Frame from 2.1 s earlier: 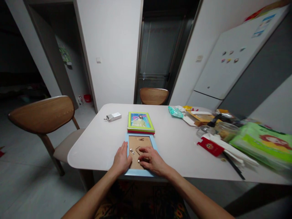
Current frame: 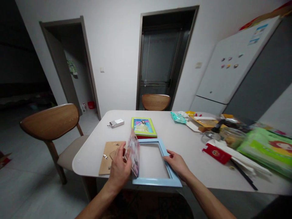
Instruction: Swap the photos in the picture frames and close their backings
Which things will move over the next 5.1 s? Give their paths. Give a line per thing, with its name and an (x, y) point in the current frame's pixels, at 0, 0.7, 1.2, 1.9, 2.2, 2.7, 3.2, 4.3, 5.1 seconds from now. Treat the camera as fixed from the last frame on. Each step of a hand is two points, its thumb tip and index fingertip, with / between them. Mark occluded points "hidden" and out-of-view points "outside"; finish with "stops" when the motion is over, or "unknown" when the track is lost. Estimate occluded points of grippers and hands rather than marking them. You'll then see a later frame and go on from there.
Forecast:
light blue picture frame: (153, 160) (152, 163) (151, 161) (151, 161) (150, 161) (149, 161) (150, 160) (147, 160) (146, 158)
brown backing board with stand: (113, 157) (113, 157) (113, 157) (113, 157) (113, 157) (113, 157) (112, 157) (146, 159) (145, 157)
pink portrait photo with cream back: (134, 153) (134, 161) (131, 146) (151, 160) (151, 161) (148, 160) (150, 160) hidden hidden
left hand: (129, 158)/(127, 144) (128, 181)/(133, 164) (123, 153)/(126, 149) (147, 192)/(149, 177) (144, 188)/(149, 179) (139, 188)/(143, 169) (108, 176)/(108, 165) (147, 186)/(145, 172) (143, 182)/(141, 173)
right hand: (165, 156)/(163, 150) (165, 157)/(165, 151) (144, 157)/(141, 157) (160, 153)/(156, 150) (158, 153)/(158, 153) (151, 154)/(151, 149) (120, 169)/(119, 158) (158, 173)/(155, 165) (151, 179)/(146, 172)

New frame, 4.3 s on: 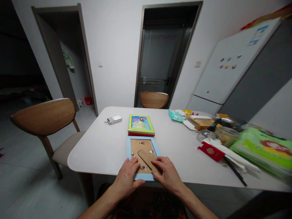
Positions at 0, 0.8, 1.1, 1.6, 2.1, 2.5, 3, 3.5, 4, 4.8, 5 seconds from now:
left hand: (143, 182)/(142, 169) (139, 178)/(138, 169) (139, 178)/(138, 171) (139, 178)/(138, 171) (138, 178)/(138, 171) (138, 179)/(138, 172) (137, 178)/(138, 171) (138, 178)/(138, 172) (138, 181)/(139, 171) (139, 184)/(142, 173) (139, 184)/(142, 172)
right hand: (155, 169)/(151, 161) (148, 175)/(142, 169) (141, 159)/(137, 156) (136, 155)/(134, 155) (154, 151)/(152, 153) (151, 149)/(150, 150) (140, 140)/(141, 141) (139, 139)/(140, 141) (143, 136)/(143, 137) (141, 141)/(142, 142) (140, 140)/(141, 142)

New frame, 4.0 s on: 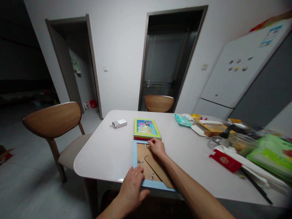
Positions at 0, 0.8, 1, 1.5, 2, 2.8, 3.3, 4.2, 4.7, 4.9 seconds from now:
light blue picture frame: (151, 163) (152, 165) (152, 164) (153, 165) (154, 164) (172, 161) (191, 157) (188, 157) stops
pink portrait photo with cream back: hidden hidden hidden hidden hidden (172, 160) (191, 156) (188, 156) stops
lime green picture frame: (146, 128) (146, 128) (146, 128) (146, 128) (146, 128) (146, 128) (146, 128) (151, 127) (150, 141) (151, 157)
left hand: (146, 191)/(147, 179) (146, 194)/(149, 182) (146, 194)/(149, 181) (145, 195)/(149, 181) (146, 193)/(148, 187) (157, 169)/(154, 163) (178, 170)/(174, 161) (142, 141)/(140, 136) (150, 139)/(148, 134) (142, 154)/(142, 147)
right hand: (150, 141)/(150, 142) (148, 146)/(148, 148) (147, 146)/(148, 147) (147, 144)/(149, 143) (168, 147)/(163, 148) (189, 161)/(193, 151) (205, 155)/(202, 150) (162, 131)/(163, 130) (160, 162)/(155, 149) (154, 186)/(143, 168)

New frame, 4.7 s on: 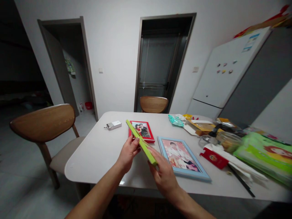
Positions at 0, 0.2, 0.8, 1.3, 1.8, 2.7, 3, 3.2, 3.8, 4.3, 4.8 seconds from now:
lime green picture frame: (141, 142) (142, 158) (139, 162) (139, 164) (139, 163) (139, 163) (139, 162) (139, 163) (139, 162) (140, 163) (142, 166)
brown backing board with stand: hidden (143, 158) (138, 161) (139, 162) (138, 162) (138, 161) (138, 161) (139, 163) (137, 161) (138, 162) (131, 157)
left hand: (140, 140)/(140, 135) (133, 156)/(134, 148) (125, 168)/(122, 155) (125, 170)/(123, 155) (125, 170)/(123, 156) (126, 170)/(124, 155) (126, 169)/(124, 155) (126, 169)/(124, 155) (126, 169)/(124, 155) (127, 168)/(124, 156) (124, 156)/(124, 158)
right hand: (151, 162)/(146, 150) (145, 187)/(134, 170) (135, 177)/(130, 168) (149, 156)/(147, 156) (130, 161)/(129, 161) (136, 146)/(136, 147) (136, 147)/(134, 147) (135, 147)/(133, 148) (139, 177)/(137, 178) (144, 169)/(142, 162) (140, 163)/(139, 156)

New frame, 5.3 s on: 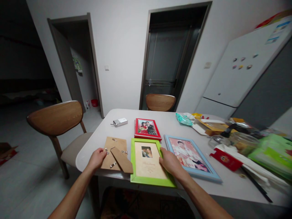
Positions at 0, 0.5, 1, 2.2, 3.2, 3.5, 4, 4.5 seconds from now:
blue photo of woman in yellow dress with cream back: (149, 159) (150, 155) (130, 150) (133, 153) (155, 158) (152, 158) (151, 159) (149, 159)
left hand: (108, 152)/(107, 153) (140, 163)/(136, 147) (124, 156)/(124, 145) (128, 172)/(128, 154) (141, 169)/(140, 156) (146, 182)/(144, 164) (148, 187)/(145, 168) (126, 175)/(124, 159)
right hand: (162, 158)/(161, 150) (163, 150)/(166, 140) (165, 154)/(164, 146) (139, 151)/(137, 152) (164, 152)/(159, 149) (160, 151)/(155, 150) (157, 151)/(159, 153) (145, 154)/(144, 150)

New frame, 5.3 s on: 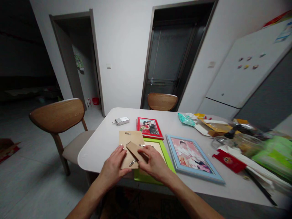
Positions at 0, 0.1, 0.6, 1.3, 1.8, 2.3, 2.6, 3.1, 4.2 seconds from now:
lime green picture frame: (153, 160) (153, 160) (152, 159) (152, 158) (152, 158) (151, 159) (150, 159) (150, 158) (162, 148)
brown backing board with stand: (131, 149) (142, 154) (152, 158) (152, 158) (151, 157) (151, 158) (150, 157) (150, 158) (163, 146)
left hand: (128, 169)/(128, 152) (140, 175)/(139, 156) (149, 175)/(149, 165) (147, 185)/(146, 174) (146, 184)/(145, 174) (145, 185)/(145, 175) (145, 185)/(145, 175) (145, 185)/(144, 175) (161, 169)/(159, 168)
right hand: (140, 161)/(136, 154) (152, 166)/(147, 158) (159, 169)/(155, 162) (156, 179)/(150, 173) (162, 156)/(161, 160) (145, 158)/(141, 156) (142, 160)/(141, 160) (144, 142)/(145, 143) (163, 157)/(155, 157)

